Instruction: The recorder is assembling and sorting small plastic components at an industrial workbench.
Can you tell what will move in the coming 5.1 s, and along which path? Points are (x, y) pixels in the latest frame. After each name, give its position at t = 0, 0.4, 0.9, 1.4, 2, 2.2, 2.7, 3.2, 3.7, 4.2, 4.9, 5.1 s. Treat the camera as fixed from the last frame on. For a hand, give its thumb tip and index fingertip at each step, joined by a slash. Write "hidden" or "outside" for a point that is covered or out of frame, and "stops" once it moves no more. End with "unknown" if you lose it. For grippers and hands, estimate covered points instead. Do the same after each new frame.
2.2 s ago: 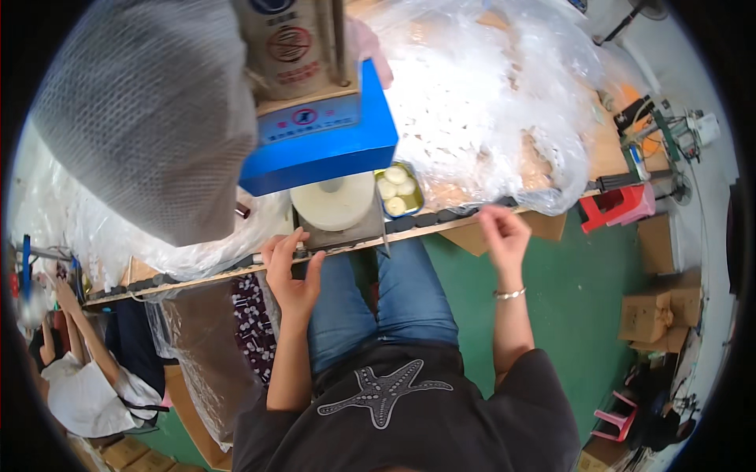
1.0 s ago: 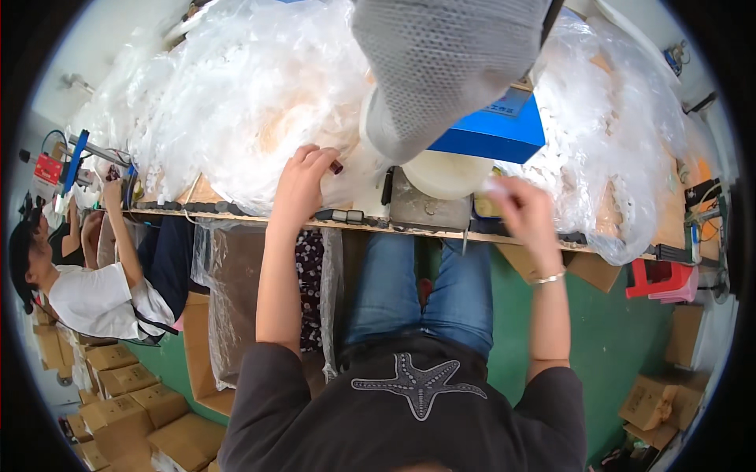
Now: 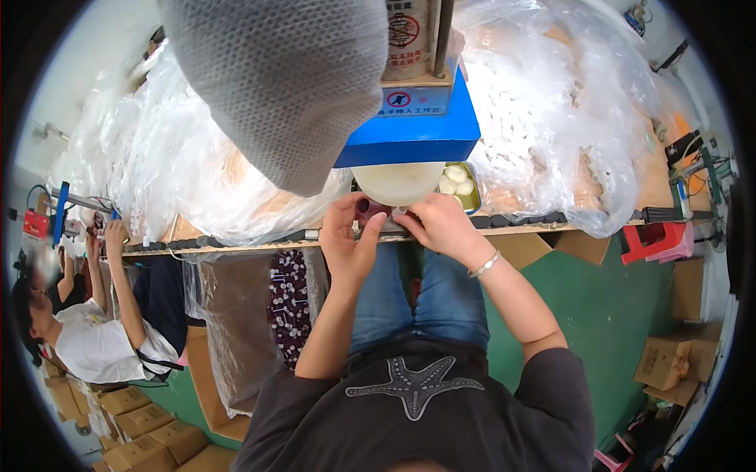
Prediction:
small dark red plastic tube: (363, 206) (372, 207) (378, 216) (382, 217) (382, 218) (385, 216) (386, 218) (392, 213) (398, 209) (323, 245) hidden hidden
small white plastic collar: hidden hidden hidden hidden (480, 174) (433, 201) (421, 202) (411, 203) (401, 204) (333, 240) hidden hidden
empty clear plastic bag: (230, 171) (230, 171) (230, 171) (230, 171) (230, 171) (230, 171) (230, 171) (230, 171) (230, 171) (230, 171) (262, 126) (251, 119)
left hand: (381, 214)/(363, 193) (388, 213)/(374, 193) (394, 213)/(387, 197) (402, 214)/(392, 200) (404, 216)/(393, 200) (408, 215)/(396, 199) (403, 217)/(395, 202) (386, 232)/(370, 210) (407, 215)/(395, 198) (342, 260)/(329, 241) (186, 83)/(174, 88) (130, 53)/(118, 57)
right hand: (400, 219)/(404, 209) (410, 223)/(414, 206) (562, 178)/(564, 173) (575, 200)/(577, 200) (470, 190)/(471, 185) (440, 201)/(438, 194) (403, 207)/(410, 202) (446, 253)/(457, 214) (432, 293)/(429, 277) (411, 310)/(403, 299) (410, 314)/(402, 303) (412, 316)/(405, 304)

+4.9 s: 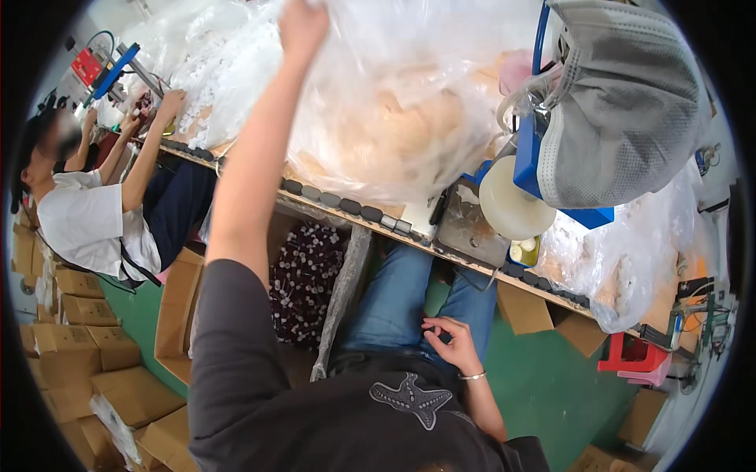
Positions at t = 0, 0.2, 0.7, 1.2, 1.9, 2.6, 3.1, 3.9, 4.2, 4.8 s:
empty clear plastic bag: (384, 100) (377, 88) (413, 90) (527, 45) stops
clear bag of narrow white plastic inserts: (579, 248) (579, 248) (579, 248) (579, 248) (579, 248) (588, 179) (592, 187) (589, 185) (591, 189) (580, 180)
left hand: (336, 19)/(320, 16) outside (373, 110)/(370, 96) (479, 287)/(495, 287) (558, 225)/(564, 198) (554, 207)/(548, 165) (540, 162)/(511, 136) (550, 168)/(545, 159) (563, 163)/(553, 171) (538, 169)/(539, 151)
right hand: (431, 333)/(429, 320) (430, 336)/(430, 322) (439, 337)/(440, 324) (523, 306)/(527, 300) (569, 186)/(571, 163) (565, 97)/(565, 101) (605, 133)/(600, 132) (558, 176)/(564, 151) (552, 165)/(551, 150) (544, 194)/(548, 178)

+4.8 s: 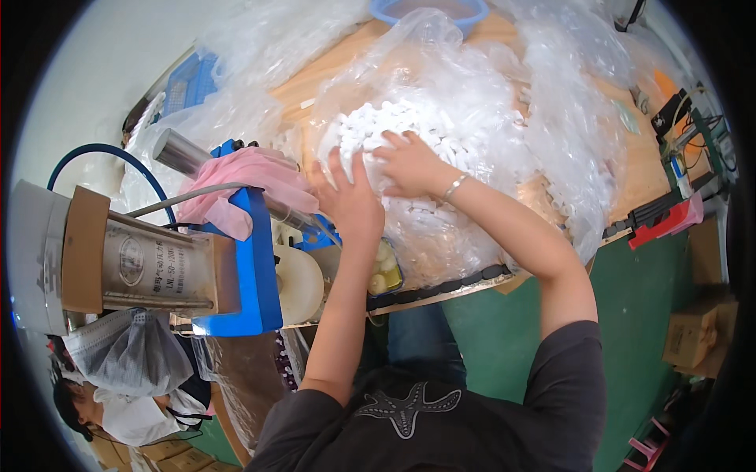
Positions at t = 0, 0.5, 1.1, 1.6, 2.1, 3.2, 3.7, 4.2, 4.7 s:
clear bag of short white plastic collars: (561, 153) (561, 153) (561, 153) (561, 153) (561, 153) (558, 155) (573, 165) (560, 166) (553, 172)
left hand: (350, 185)/(339, 167) (403, 178)/(394, 152) (490, 141)/(453, 96) (514, 187)/(508, 156) (537, 217)/(550, 185) (500, 182)/(483, 163) (510, 65)/(512, 67) (545, 118)/(546, 82) (498, 152)/(502, 129)
right hand: (389, 190)/(382, 171) (472, 121)/(471, 86) (473, 80)/(471, 75) (486, 145)/(488, 118) (547, 139)/(566, 114) (581, 16)/(579, 19) (546, 77)/(562, 31) (535, 64)/(544, 56) (605, 147)/(618, 111)

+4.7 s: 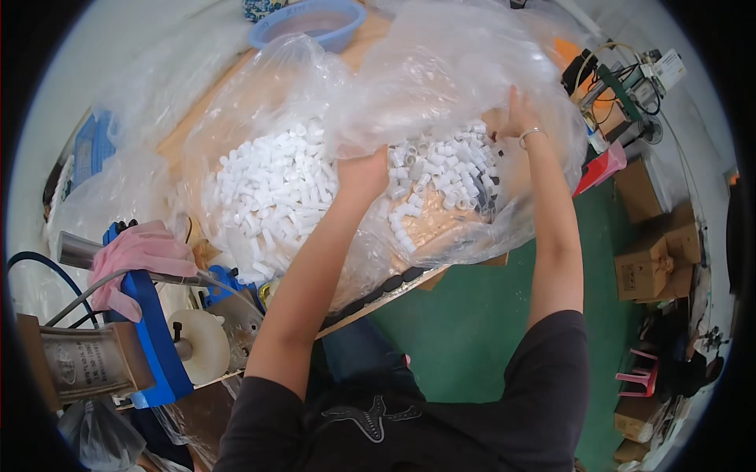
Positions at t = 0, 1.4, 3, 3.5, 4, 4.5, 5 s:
clear bag of short white plastic collars: (449, 165) (435, 159) (442, 157) (430, 163) (430, 159) (430, 156) (423, 162)
left hand: (383, 160)/(384, 136) (434, 91)/(422, 59) (399, 141)/(402, 115) (361, 121)/(354, 107) (336, 79)/(338, 81) (338, 52)/(340, 47) (370, 137)/(353, 121)
right hand: (503, 128)/(514, 89) (443, 67)/(448, 52) (475, 105)/(492, 87) (399, 138)/(406, 124) (431, 156)/(423, 137) (403, 114)/(410, 103) (414, 75)/(425, 78)

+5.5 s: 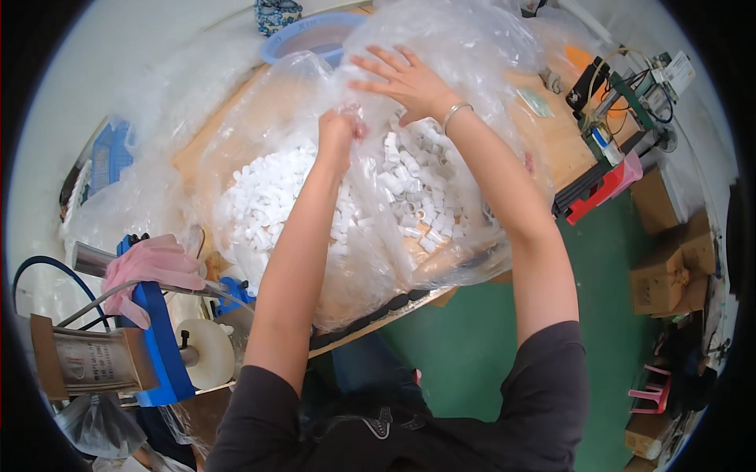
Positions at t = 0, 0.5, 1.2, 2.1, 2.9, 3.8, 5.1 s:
clear bag of short white plastic collars: (428, 175) (438, 172) (454, 160) (448, 165) stops
round blue plastic basin: (315, 38) (315, 38) (315, 38) (315, 38) (315, 38) (302, 39) (330, 32)
left hand: (351, 116)/(354, 101) (376, 140)/(379, 122) (398, 185)/(382, 160) (355, 389)/(358, 379) (401, 294)/(378, 263) (420, 271)/(386, 248) (409, 454)/(423, 445)
right hand: (388, 100)/(360, 76) (457, 131)/(447, 99) (458, 265)/(465, 222) (381, 302)/(376, 265) (411, 262)/(407, 241) (320, 43)/(325, 52) outside

